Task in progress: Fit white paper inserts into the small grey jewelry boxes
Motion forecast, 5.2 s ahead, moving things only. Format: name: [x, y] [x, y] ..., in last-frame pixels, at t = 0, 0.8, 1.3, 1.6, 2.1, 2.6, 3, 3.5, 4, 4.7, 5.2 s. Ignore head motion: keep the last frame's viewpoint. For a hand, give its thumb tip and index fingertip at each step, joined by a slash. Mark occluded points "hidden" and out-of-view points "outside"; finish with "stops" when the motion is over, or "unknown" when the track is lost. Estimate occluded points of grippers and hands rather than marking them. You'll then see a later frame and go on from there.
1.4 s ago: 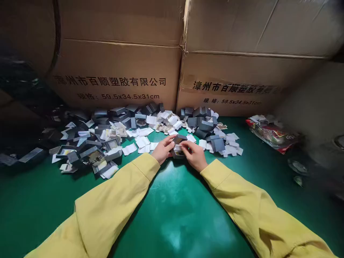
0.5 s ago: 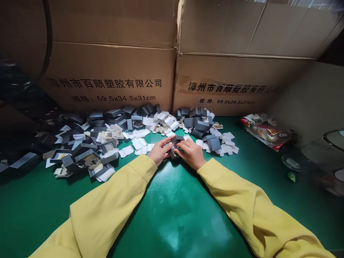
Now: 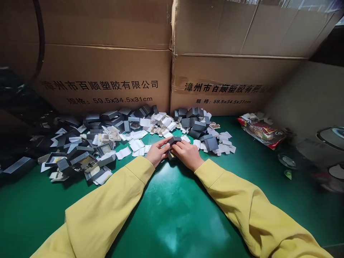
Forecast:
small grey hinged jewelry box: [173, 147] [172, 145] [172, 145] [172, 146] [172, 147] [172, 146] [172, 147] [172, 146] [172, 146] [170, 146] [134, 144]
small white paper insert: hidden hidden hidden hidden hidden hidden hidden hidden hidden [169, 149] [148, 149]
left hand: [171, 144]/[172, 138] [171, 143]/[171, 136] [169, 143]/[169, 136] [169, 143]/[170, 136] [170, 144]/[170, 137] [170, 143]/[170, 137] [170, 143]/[170, 136] [170, 143]/[170, 136] [170, 143]/[170, 136] [168, 145]/[167, 136] [128, 144]/[130, 136]
right hand: [172, 148]/[175, 150] [172, 147]/[174, 148] [171, 147]/[174, 147] [171, 147]/[173, 147] [172, 147]/[172, 148] [172, 146]/[173, 148] [171, 147]/[174, 149] [173, 146]/[175, 148] [172, 147]/[174, 147] [172, 148]/[169, 144] [150, 153]/[152, 142]

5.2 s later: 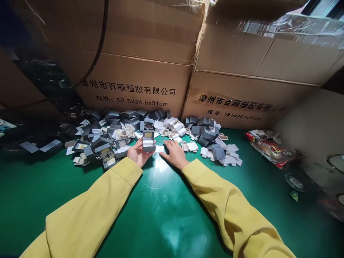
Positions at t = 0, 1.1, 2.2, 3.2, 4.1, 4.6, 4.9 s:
small grey hinged jewelry box: [149, 142] [167, 156] [169, 157] [170, 160] [164, 152] stops
small white paper insert: [160, 149] [168, 153] [168, 156] [169, 160] [163, 152] [163, 154] [166, 150]
left hand: [144, 142]/[146, 134] [164, 153]/[165, 148] [165, 154]/[166, 149] [167, 157]/[169, 151] [160, 150]/[162, 146] stops
right hand: [161, 153]/[163, 143] [176, 154]/[171, 152] [174, 153]/[170, 153] [173, 152]/[174, 150] [171, 144]/[168, 141] [166, 157]/[164, 154] [172, 149]/[168, 148]

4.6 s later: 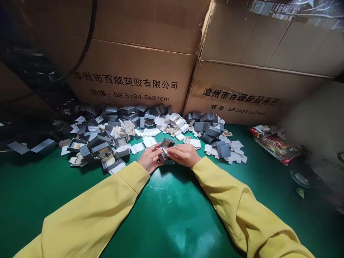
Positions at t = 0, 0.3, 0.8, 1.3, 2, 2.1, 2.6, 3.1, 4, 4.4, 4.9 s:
small grey hinged jewelry box: [167, 152] [167, 153] [165, 148] [166, 149] [165, 149] [165, 149] [165, 149] [165, 150] [164, 151] [158, 158] [163, 152]
small white paper insert: [166, 153] [170, 148] [169, 148] [168, 153] [168, 152] [167, 152] [167, 153] [165, 155] [163, 150] [157, 158] [164, 153]
left hand: [164, 149]/[164, 144] [165, 149]/[164, 143] [164, 148]/[160, 138] [164, 149]/[163, 141] [164, 148]/[162, 140] [163, 148]/[161, 140] [163, 148]/[161, 140] [164, 149]/[162, 142] [160, 145]/[165, 144] [159, 143]/[166, 153] [165, 148]/[162, 138]
right hand: [169, 155]/[167, 152] [175, 147]/[172, 146] [176, 151]/[171, 147] [172, 155]/[169, 153] [173, 155]/[169, 153] [173, 155]/[169, 153] [171, 155]/[168, 154] [168, 163]/[166, 158] [173, 156]/[170, 147] [167, 171]/[168, 152] [163, 165]/[170, 150]

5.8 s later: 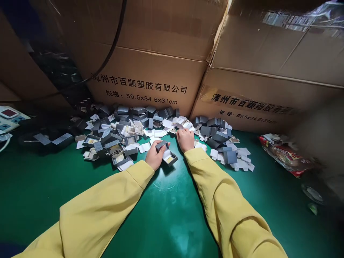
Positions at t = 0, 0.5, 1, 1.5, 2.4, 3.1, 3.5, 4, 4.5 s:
small grey hinged jewelry box: [167, 154] [164, 159] [167, 160] [162, 158] [155, 152] stops
small white paper insert: [167, 155] [165, 161] [168, 162] [166, 156] hidden hidden hidden hidden hidden
white paper insert with folding flaps: [182, 129] [174, 149] [177, 154] [178, 159] [172, 148] stops
left hand: [167, 145]/[165, 143] [168, 148]/[171, 147] [171, 150]/[174, 151] [168, 148]/[172, 151] [158, 141]/[163, 141] stops
right hand: [177, 133]/[178, 135] [179, 145]/[176, 149] [180, 150]/[178, 153] [180, 148]/[177, 152] [174, 155]/[174, 144] [180, 147]/[178, 138] [180, 148]/[178, 142] [179, 150]/[178, 143] [178, 151]/[181, 142]

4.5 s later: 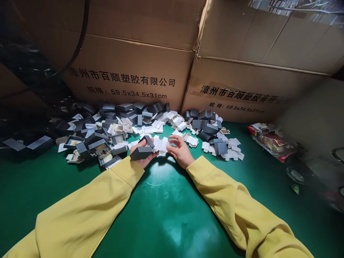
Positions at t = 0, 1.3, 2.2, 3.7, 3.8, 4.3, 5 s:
small grey hinged jewelry box: [142, 149] [142, 149] [143, 150] [142, 149] [142, 149] [144, 151] [160, 156]
white paper insert with folding flaps: [161, 145] [160, 144] [160, 145] [159, 145] [159, 145] [161, 145] [176, 145]
left hand: [148, 138]/[152, 139] [148, 139]/[153, 138] [147, 139]/[151, 139] [147, 139]/[152, 138] [148, 139]/[152, 139] [149, 139]/[152, 139] [162, 148]/[162, 144]
right hand: [167, 146]/[171, 137] [161, 152]/[163, 138] [166, 148]/[168, 144] [161, 153]/[162, 141] [161, 153]/[162, 142] [164, 152]/[163, 139] [182, 151]/[182, 141]

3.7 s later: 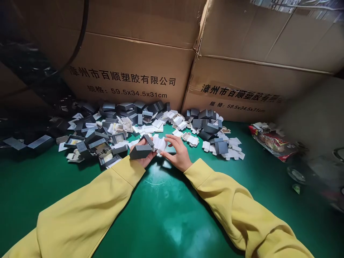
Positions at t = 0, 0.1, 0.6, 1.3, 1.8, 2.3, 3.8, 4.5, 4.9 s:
small grey hinged jewelry box: [142, 148] [142, 148] [144, 151] [160, 155] [163, 157] [166, 158] [167, 158] [167, 156] [167, 155]
white paper insert with folding flaps: [160, 144] [159, 144] [161, 144] [176, 145] [176, 148] [177, 144] [181, 151] [175, 155] [174, 156]
left hand: [147, 139]/[152, 137] [148, 138]/[152, 138] [149, 138]/[152, 138] [162, 147]/[162, 143] [164, 158]/[169, 145] [167, 160]/[170, 146] [172, 155]/[172, 157] [169, 164]/[171, 146] [169, 163]/[172, 144]
right hand: [161, 152]/[162, 140] [161, 153]/[162, 141] [165, 151]/[163, 139] [182, 150]/[182, 140] [184, 153]/[184, 144] [183, 148]/[183, 139] [176, 162]/[172, 154] [175, 163]/[173, 157] [175, 164]/[176, 161]

